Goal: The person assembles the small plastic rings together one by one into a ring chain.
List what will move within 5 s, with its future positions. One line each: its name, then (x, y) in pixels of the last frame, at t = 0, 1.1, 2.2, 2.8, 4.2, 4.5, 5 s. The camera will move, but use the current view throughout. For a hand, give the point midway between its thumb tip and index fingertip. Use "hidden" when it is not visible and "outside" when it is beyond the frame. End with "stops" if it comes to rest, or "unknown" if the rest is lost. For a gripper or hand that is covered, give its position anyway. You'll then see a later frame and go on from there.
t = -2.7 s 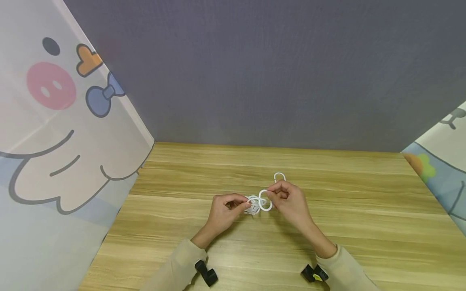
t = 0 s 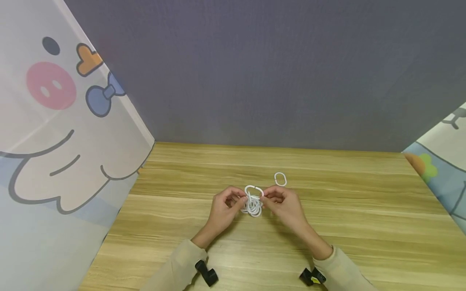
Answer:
white plastic C-ring: (280, 179) (280, 179) (279, 188) (279, 192) (275, 186) stops
right hand: (262, 201) (280, 185) (285, 195) (286, 194) (281, 187) (279, 184) (278, 183)

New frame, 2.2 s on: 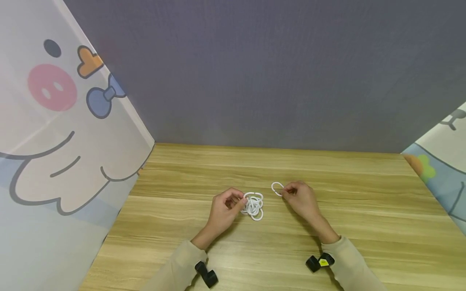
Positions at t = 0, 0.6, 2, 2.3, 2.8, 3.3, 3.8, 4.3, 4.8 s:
white plastic C-ring: (278, 189) (279, 193) (274, 187) (273, 188) (273, 188) (270, 188) (264, 192) (263, 195) (269, 198)
right hand: (284, 196) (286, 195) (281, 188) (278, 185) (278, 184) (275, 185) (269, 190) (266, 194) (269, 192)

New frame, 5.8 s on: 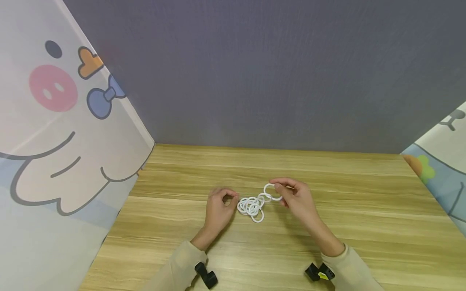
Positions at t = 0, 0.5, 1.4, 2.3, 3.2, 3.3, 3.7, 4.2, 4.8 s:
white plastic ring chain: (251, 207) (255, 209) (258, 209) (249, 202) (250, 190) (249, 190) (251, 193) (249, 199) (249, 200)
white plastic C-ring: (264, 198) (269, 195) (271, 194) (288, 185) stops
white plastic C-ring: (273, 192) (278, 188) (281, 187) (299, 178) (304, 176) (303, 176) (303, 176) (303, 177) (299, 178)
left hand: (237, 200) (242, 207) (246, 211) (226, 200) (217, 184) (217, 184) (219, 189) (219, 207) (231, 194)
right hand: (274, 187) (280, 183) (283, 180) (301, 170) (306, 168) (305, 168) (306, 168) (306, 169) (302, 170)

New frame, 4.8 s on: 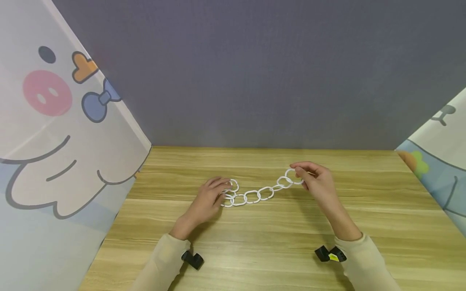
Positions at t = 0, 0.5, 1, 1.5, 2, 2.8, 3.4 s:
white plastic ring chain: (245, 199) (246, 199) (244, 200) (249, 198) (248, 179) (249, 182) (252, 183)
white plastic C-ring: (285, 182) (285, 182) (285, 184) (290, 179) (297, 171) (298, 180) (299, 183)
white plastic C-ring: (294, 176) (294, 177) (295, 178) (302, 174) (311, 168) (313, 178) (313, 183)
left hand: (227, 194) (228, 198) (222, 195) (200, 174) (177, 167) (179, 176) (183, 182)
right hand: (296, 169) (296, 169) (295, 170) (306, 168) (318, 163) (320, 174) (319, 182)

